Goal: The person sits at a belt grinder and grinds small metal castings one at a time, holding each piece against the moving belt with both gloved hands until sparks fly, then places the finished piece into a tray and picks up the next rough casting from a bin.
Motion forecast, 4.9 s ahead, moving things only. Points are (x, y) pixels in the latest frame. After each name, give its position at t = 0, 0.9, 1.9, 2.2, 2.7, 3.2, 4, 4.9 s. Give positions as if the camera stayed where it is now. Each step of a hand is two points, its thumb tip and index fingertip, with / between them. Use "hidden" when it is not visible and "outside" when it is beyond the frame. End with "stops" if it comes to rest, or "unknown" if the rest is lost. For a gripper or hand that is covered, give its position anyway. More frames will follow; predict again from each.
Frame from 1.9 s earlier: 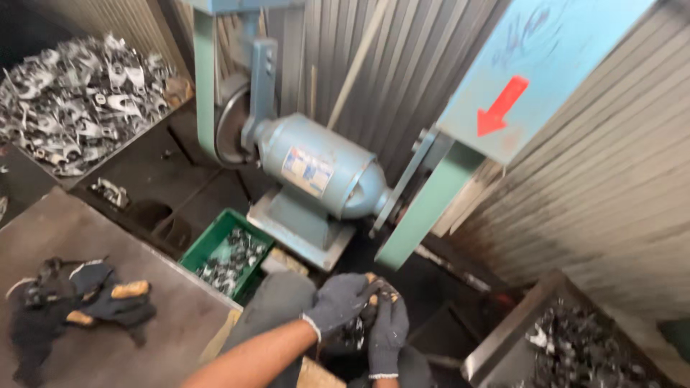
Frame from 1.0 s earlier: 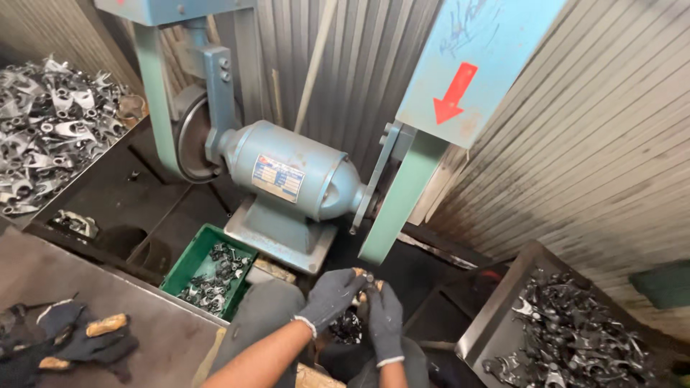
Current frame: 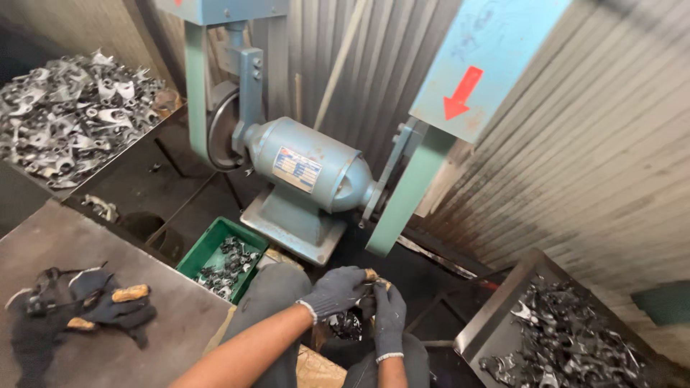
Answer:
small metal fork casting: (374, 281) (376, 278) (370, 293) (368, 280) (378, 283) (371, 271) (377, 272) (390, 288)
left hand: (369, 286)/(371, 279) (367, 279)/(361, 281) (372, 286)/(373, 294) (371, 278)/(375, 283) (372, 279)/(377, 288) (369, 268)/(367, 279) (373, 276)/(380, 276) (374, 286)/(371, 289)
right hand: (380, 280)/(373, 281) (385, 272)/(378, 272) (366, 296)/(371, 273) (367, 289)/(365, 274) (370, 286)/(368, 268) (368, 282)/(369, 274) (369, 281)/(368, 268) (421, 296)/(423, 284)

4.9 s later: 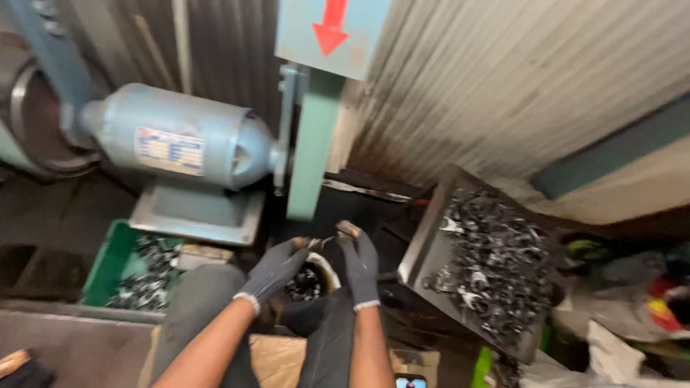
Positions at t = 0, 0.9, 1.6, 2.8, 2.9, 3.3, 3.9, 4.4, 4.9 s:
small metal fork casting: hidden hidden (286, 249) (326, 231) (328, 236) (303, 234) (314, 236) (305, 238) (297, 233)
left hand: (306, 246)/(304, 248) (308, 267)/(312, 255) (286, 237)/(276, 244) (315, 236)/(308, 243) (316, 241)/(304, 248) (297, 232)/(296, 241) (306, 231)/(304, 241) (299, 243)/(300, 230) (290, 236)/(284, 242)
right hand: (354, 240)/(353, 227) (318, 275)/(333, 248) (299, 241)/(292, 240) (328, 239)/(325, 233) (326, 239)/(326, 232) (306, 241)/(302, 242) (316, 235)/(310, 238) (309, 240)/(313, 231) (304, 241)/(299, 241)

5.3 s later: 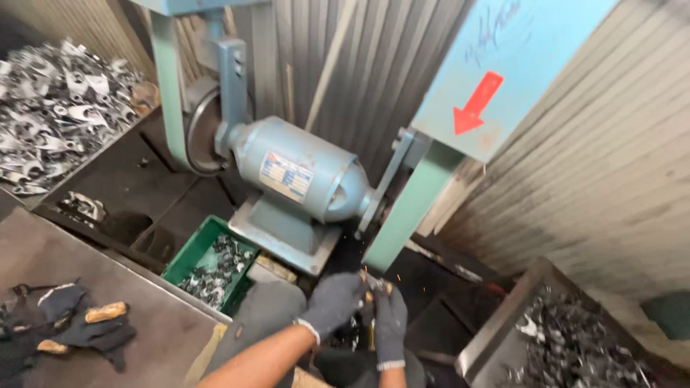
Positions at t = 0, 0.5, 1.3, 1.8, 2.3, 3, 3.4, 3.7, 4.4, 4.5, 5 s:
small metal fork casting: (374, 285) (391, 285) (373, 291) (369, 279) (360, 281) (363, 281) (374, 291) (381, 286) hidden hidden hidden
left hand: (365, 286)/(359, 288) (382, 292)/(382, 288) (368, 290)/(370, 301) (365, 288)/(370, 285) (365, 275)/(361, 291) (362, 288)/(363, 293) (368, 292)/(364, 298) (372, 287)/(367, 303) (367, 319)/(364, 310) (372, 332)/(367, 324) (379, 323)/(384, 328)
right hand: (379, 277)/(373, 276) (395, 283)/(390, 279) (361, 295)/(362, 275) (363, 286)/(362, 269) (362, 291)/(356, 280) (365, 290)/(361, 289) (368, 292)/(370, 274) (384, 286)/(392, 274) (475, 341)/(493, 331) (485, 354)/(505, 353) (432, 339)/(434, 331)

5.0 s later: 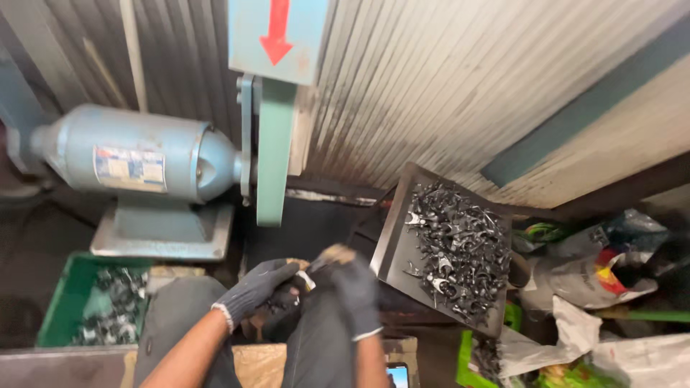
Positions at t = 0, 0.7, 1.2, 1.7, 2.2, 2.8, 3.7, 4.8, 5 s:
small metal fork casting: (303, 279) (261, 277) (277, 247) (270, 240) (291, 255) (274, 245) (266, 251) (293, 238) (275, 254)
left hand: (295, 275)/(302, 278) (270, 251)/(259, 253) (274, 244)/(273, 253) (264, 243)/(259, 254) (284, 254)/(274, 260) (267, 246)/(265, 258) (261, 249)/(257, 254) (286, 242)/(281, 250) (271, 248)/(269, 259)
right hand: (345, 267)/(345, 260) (277, 254)/(270, 253) (281, 246)/(280, 247) (284, 250)/(276, 244) (294, 247)/(292, 240) (284, 251)/(282, 250) (275, 249)/(273, 256) (292, 243)/(293, 235) (280, 265)/(287, 235)

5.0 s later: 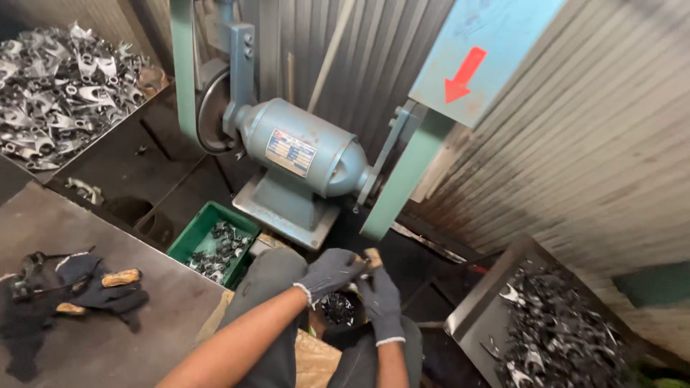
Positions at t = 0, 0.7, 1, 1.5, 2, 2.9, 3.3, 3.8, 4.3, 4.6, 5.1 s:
small metal fork casting: (364, 267) (365, 256) (364, 255) (354, 255) (363, 269) (377, 260) (383, 258) hidden hidden hidden hidden
small metal fork casting: hidden hidden hidden hidden hidden hidden hidden hidden (356, 300) (349, 287) (365, 260)
left hand: (364, 260)/(358, 269) (357, 255)/(361, 264) (363, 265)/(364, 268) (359, 254)/(359, 268) (357, 264)/(355, 274) (371, 265)/(366, 276) (372, 267)/(374, 269) (375, 314)/(368, 309) (357, 292)/(364, 279) (355, 269)/(348, 269) (367, 255)/(360, 267)
right hand: (364, 279)/(379, 255) (359, 269)/(353, 261) (360, 266)/(356, 255) (360, 268)/(358, 257) (356, 275)/(358, 255) (379, 256)/(386, 245) (402, 266)/(403, 256) (476, 337)/(493, 334) (377, 284)/(379, 281) (364, 269)/(359, 266) (371, 268)/(369, 266)

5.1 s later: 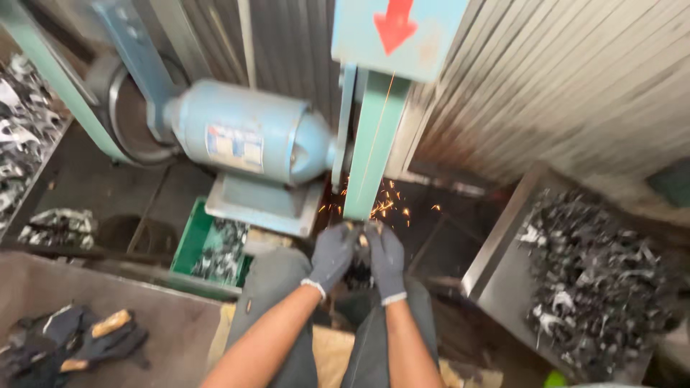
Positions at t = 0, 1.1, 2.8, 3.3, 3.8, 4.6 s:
right hand: (369, 236)/(366, 233) (366, 231)/(363, 231) (360, 227)/(363, 211) unknown

